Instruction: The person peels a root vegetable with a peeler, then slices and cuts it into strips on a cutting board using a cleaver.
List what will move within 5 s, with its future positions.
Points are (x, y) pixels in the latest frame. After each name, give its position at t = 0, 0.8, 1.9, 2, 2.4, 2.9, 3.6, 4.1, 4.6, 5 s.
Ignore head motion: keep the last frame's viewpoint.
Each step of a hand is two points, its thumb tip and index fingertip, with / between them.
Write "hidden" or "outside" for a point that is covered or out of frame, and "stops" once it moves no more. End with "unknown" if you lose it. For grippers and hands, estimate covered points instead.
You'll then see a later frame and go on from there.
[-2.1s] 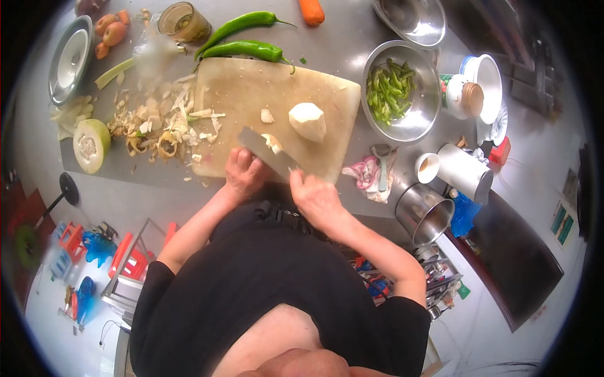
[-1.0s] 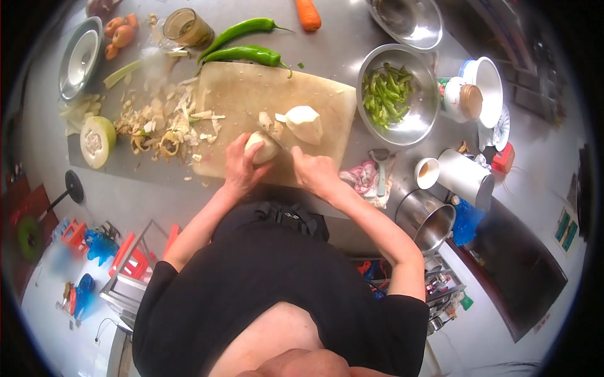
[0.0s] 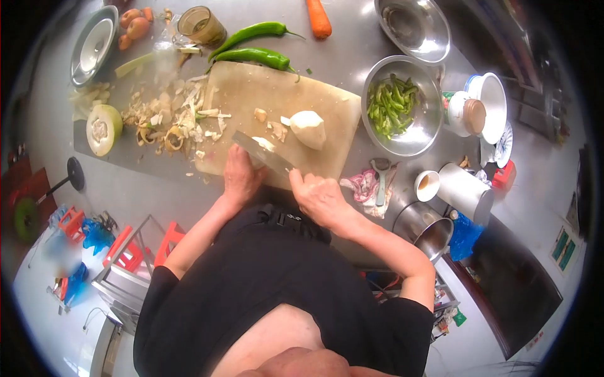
cleaver: (264, 154) (257, 145) (268, 132) (274, 137) (259, 151) (248, 158) (238, 147) (249, 156) (250, 158) (246, 140)
smaller peeled root vegetable: (257, 155) (257, 156) (241, 141) (240, 139) (239, 143) (243, 167) (242, 163) (245, 167) (251, 156) (249, 162)
left hand: (263, 169)/(247, 142) (264, 163)/(245, 138) (247, 151)/(224, 131) (248, 149)/(225, 126) (245, 151)/(232, 136) (254, 169)/(249, 154) (250, 156)/(242, 147) (245, 153)/(244, 145) (253, 164)/(252, 150) (256, 169)/(240, 145)
right hand: (302, 190)/(301, 178) (293, 179)/(292, 168) (299, 169)/(298, 160) (305, 174)/(304, 164) (299, 189)/(296, 177) (289, 184)/(286, 171) (279, 175)/(278, 169) (289, 185)/(288, 178) (293, 189)/(289, 175) (286, 174)/(285, 164)

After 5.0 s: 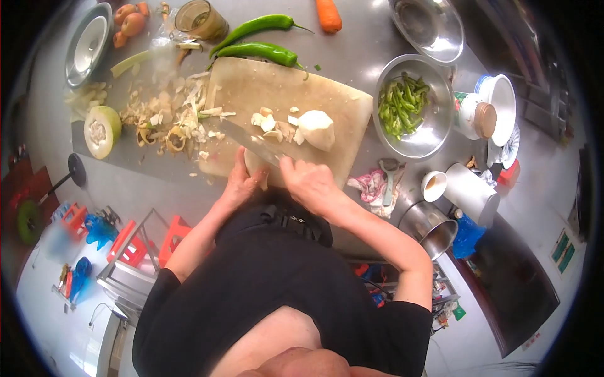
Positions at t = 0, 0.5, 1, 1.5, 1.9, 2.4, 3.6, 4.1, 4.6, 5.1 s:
cleaver: (252, 143) (277, 171) (272, 165) (271, 176) (249, 150) (257, 145) (348, 146) (333, 163) (282, 147) (260, 167)
smaller peeled root vegetable: (255, 164) (265, 163) (265, 163) (263, 161) (263, 167) (264, 168) (257, 148) stops
left hand: (263, 170)/(245, 145) (266, 184)/(252, 157) (266, 183)/(249, 152) (265, 184)/(256, 152) (264, 184)/(249, 153) (265, 184)/(251, 149) (207, 99)/(206, 95) (228, 131)/(222, 111) (310, 225)/(332, 177) (236, 189)/(234, 124)
right hand: (294, 178)/(293, 168) (317, 205)/(315, 197) (309, 200)/(309, 192) (312, 206)/(311, 199) (289, 182)/(287, 170) (291, 172)/(292, 164) (355, 182)/(356, 177) (347, 196)/(348, 190) (325, 202)/(331, 192) (294, 192)/(298, 192)

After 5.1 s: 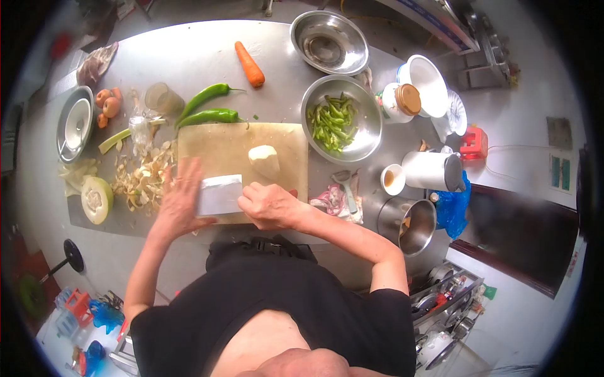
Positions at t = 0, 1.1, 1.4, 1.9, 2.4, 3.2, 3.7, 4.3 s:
cleaver: (222, 194) (322, 211) (324, 206) (324, 204) (300, 200) (281, 168) (283, 159) (278, 154)
carrot: (250, 65) (231, 56) (212, 57) (205, 62) stops
large empty steel bowl: (328, 43) (328, 43) (328, 43) (301, 47) (270, 70) stops
left hand: (211, 221)/(198, 167) (243, 83)/(244, 77) (274, 58)/(262, 54) (271, 67)/(271, 73) (222, 157)/(224, 148) (265, 167)/(264, 153) (265, 163)/(268, 150) (265, 160)/(270, 147)
right hand: (254, 209)/(255, 206) (330, 231)/(334, 221) (333, 229)/(337, 219) (336, 230)/(339, 220) (321, 229)/(318, 217) (317, 202)/(316, 196) (318, 192)/(319, 186) (305, 176)/(306, 172)

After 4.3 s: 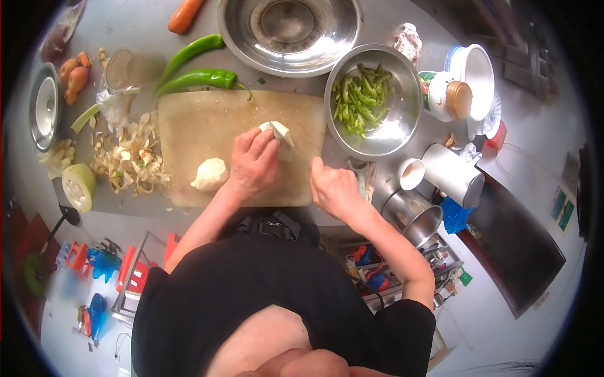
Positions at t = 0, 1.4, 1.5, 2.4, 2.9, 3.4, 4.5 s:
cleaver: (288, 144) (273, 155) (269, 150) (290, 158) (279, 138) (277, 147) (284, 170)
larger peeled root vegetable: (274, 138) (268, 141) (267, 138) (279, 148) (255, 154) (255, 150) (269, 144)
left hand: (271, 152)/(279, 139) (261, 153)/(257, 135) (259, 149)/(255, 131) (318, 110)/(300, 59) (249, 140)/(232, 120) (265, 160)/(247, 135) (267, 143)/(254, 131)
right hand: (319, 177)/(321, 175) (317, 203)/(316, 196) (312, 197)/(311, 190) (308, 185)/(313, 183) (299, 172)/(306, 170) (296, 179)/(304, 176) (304, 207)/(309, 204)

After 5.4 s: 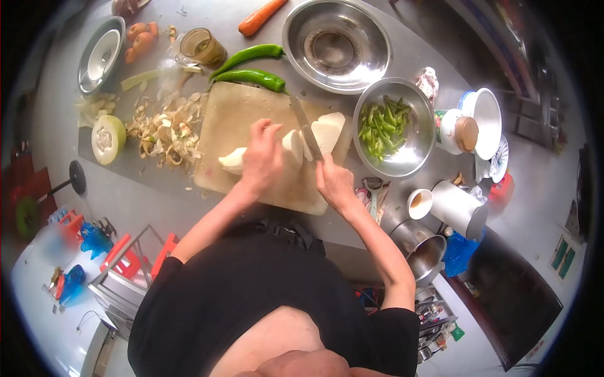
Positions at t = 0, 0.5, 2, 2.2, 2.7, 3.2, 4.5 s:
cleaver: (307, 130) (282, 174) (261, 154) (250, 142) (258, 163) (252, 150) (255, 158)
smaller peeled root vegetable: (234, 161) (243, 161) (246, 150) stops
left hand: (278, 141)/(274, 125) (242, 173)/(238, 151) (258, 165)/(250, 150) (257, 167)/(248, 154) (255, 163)/(249, 154) stops
right hand: (317, 166)/(323, 162) (303, 205)/(306, 197) (293, 191)/(288, 176) (277, 175)/(274, 164) (293, 204)/(288, 192) (277, 182)/(274, 171) (289, 194)/(284, 178)

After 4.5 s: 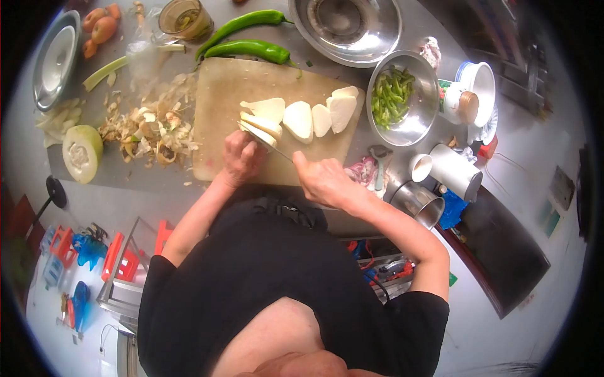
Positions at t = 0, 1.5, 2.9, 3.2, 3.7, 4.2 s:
cleaver: (268, 143) (294, 161) (258, 166) (248, 158) (253, 161) (246, 161)
smaller peeled root vegetable: (253, 138) (259, 166) (251, 168) (247, 165) (246, 162) (243, 166)
left hand: (261, 147)/(257, 141) (262, 177)/(258, 154) (259, 179)/(257, 173) (257, 180)/(255, 173) (257, 180)/(253, 170) (255, 180)/(249, 171)
right hand: (311, 178)/(305, 164) (325, 186)/(327, 180) (301, 192)/(295, 181) (289, 180)/(284, 172) (292, 182)/(284, 171) (285, 182)/(280, 172)

